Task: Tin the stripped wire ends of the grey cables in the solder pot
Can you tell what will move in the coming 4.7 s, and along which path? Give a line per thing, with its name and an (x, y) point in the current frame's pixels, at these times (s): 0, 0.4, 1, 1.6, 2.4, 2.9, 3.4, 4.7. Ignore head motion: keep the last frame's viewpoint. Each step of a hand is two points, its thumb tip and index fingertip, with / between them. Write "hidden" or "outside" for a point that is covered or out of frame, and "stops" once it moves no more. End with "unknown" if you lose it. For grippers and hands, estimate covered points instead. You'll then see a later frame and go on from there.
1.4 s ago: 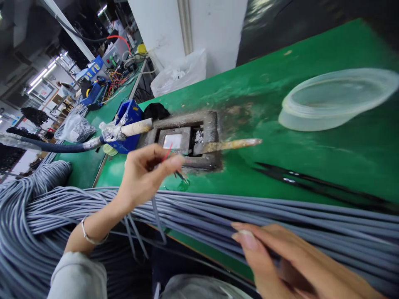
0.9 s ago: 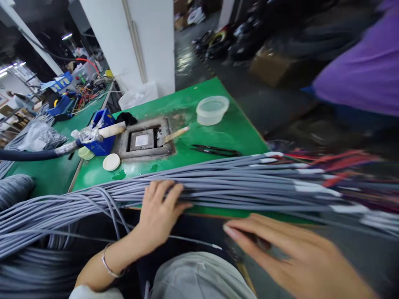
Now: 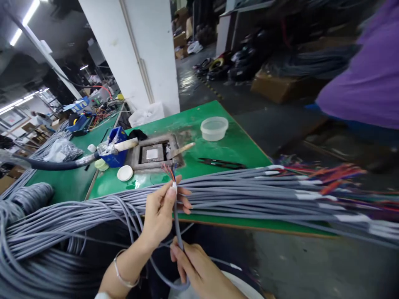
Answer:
grey cable with stripped coloured wire ends: (177, 226) (173, 237) (173, 261) (184, 269) (177, 273) (181, 272) (180, 270) (178, 268)
left hand: (178, 185)/(189, 181) (176, 200)/(184, 207) (178, 239)/(179, 247) (181, 240)/(177, 247) (182, 236)/(178, 252) (183, 240)/(182, 243) (180, 237)/(180, 240) (181, 233)/(185, 237)
right hand: (169, 242)/(171, 262) (188, 216)/(185, 219) (183, 229)/(182, 235) (190, 235)/(186, 241) (191, 236)/(188, 238) (195, 239)/(190, 241) (191, 236)/(188, 240) (188, 233)/(183, 237)

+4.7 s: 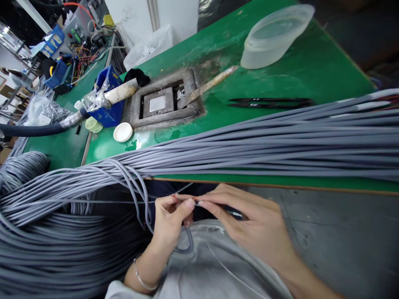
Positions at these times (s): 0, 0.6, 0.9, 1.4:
grey cable with stripped coloured wire ends: (190, 238) (192, 244) (192, 248) (187, 225)
left hand: (194, 200)/(196, 200) (188, 202)/(185, 210) (190, 208)/(187, 219) (207, 217)/(200, 204)

